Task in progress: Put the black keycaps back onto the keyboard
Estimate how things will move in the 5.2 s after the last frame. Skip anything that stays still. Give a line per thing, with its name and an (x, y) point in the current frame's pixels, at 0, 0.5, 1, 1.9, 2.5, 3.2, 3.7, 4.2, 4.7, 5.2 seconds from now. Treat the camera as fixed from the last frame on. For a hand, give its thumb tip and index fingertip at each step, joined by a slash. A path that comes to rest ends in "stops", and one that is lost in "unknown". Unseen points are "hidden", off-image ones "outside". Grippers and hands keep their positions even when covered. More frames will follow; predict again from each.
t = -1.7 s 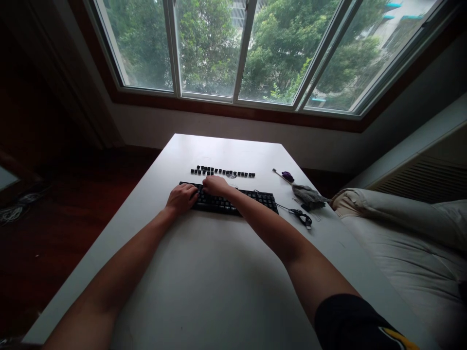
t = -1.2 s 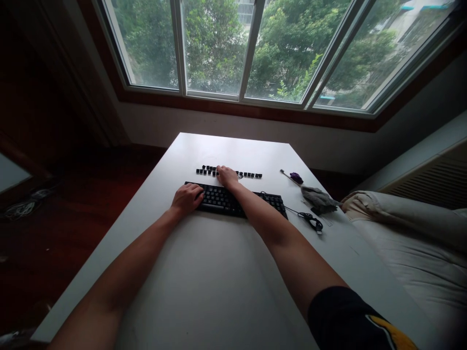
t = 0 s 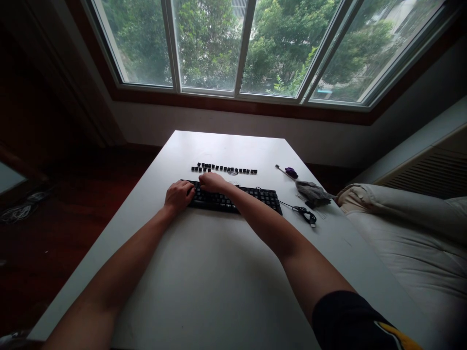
black keycap: (204, 170) (204, 170) (204, 170) (204, 170) (204, 170) (203, 168) (194, 177) (191, 181) (193, 186) hidden
black keycap: (209, 170) (209, 170) (209, 169) (195, 180) (196, 185) hidden hidden hidden hidden hidden
left hand: (194, 189)/(195, 189) (192, 187)/(193, 187) (190, 185)/(191, 187) (188, 184)/(189, 186) (188, 185)/(189, 187) (187, 184)/(189, 186) (183, 181)/(186, 182) stops
right hand: (203, 187)/(201, 185) (206, 176)/(206, 175) (211, 170)/(209, 169) (198, 186)/(196, 184) (197, 189)/(197, 186) (204, 169)/(203, 167) (194, 179)/(194, 178) (193, 186)/(192, 183) (193, 188)/(192, 185) (200, 171)/(199, 168)

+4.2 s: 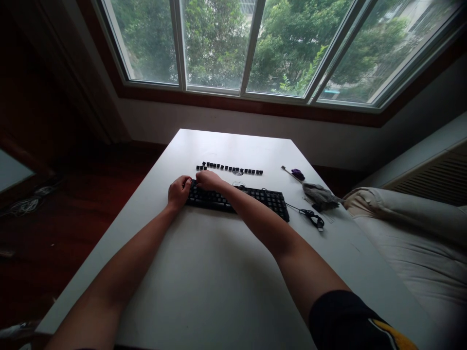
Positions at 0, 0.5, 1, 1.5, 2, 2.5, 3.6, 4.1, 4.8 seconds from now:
black keycap: (205, 168) (205, 168) (205, 168) (205, 168) (196, 179) stops
left hand: (190, 180)/(192, 179) (190, 181)/(193, 180) (191, 181)/(193, 181) (180, 177)/(185, 179) (181, 177)/(186, 179) (181, 177)/(186, 179) (183, 179)/(185, 180) stops
right hand: (199, 185)/(198, 183) (199, 187)/(198, 184) (206, 171)/(205, 168) (209, 169)/(206, 167) (198, 181)/(196, 180) stops

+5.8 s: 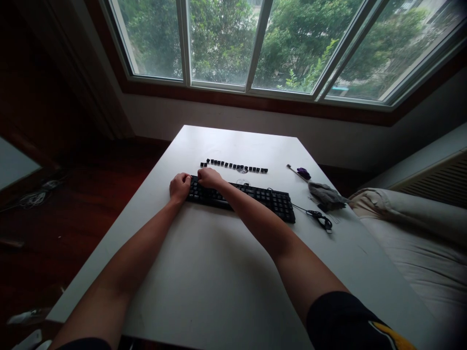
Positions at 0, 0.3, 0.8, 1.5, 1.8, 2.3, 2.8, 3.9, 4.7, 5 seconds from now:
black keycap: (205, 164) (205, 164) (205, 164) (207, 161) (199, 173) (197, 178) stops
left hand: (189, 177)/(191, 178) (189, 177)/(191, 178) (205, 167)/(207, 164) (205, 165)/(209, 162) (200, 174)/(201, 173) (199, 179)/(200, 178) stops
right hand: (201, 182)/(199, 180) (203, 183)/(201, 180) (222, 216)/(220, 216) (226, 206)/(224, 207) (225, 207)/(222, 208) stops

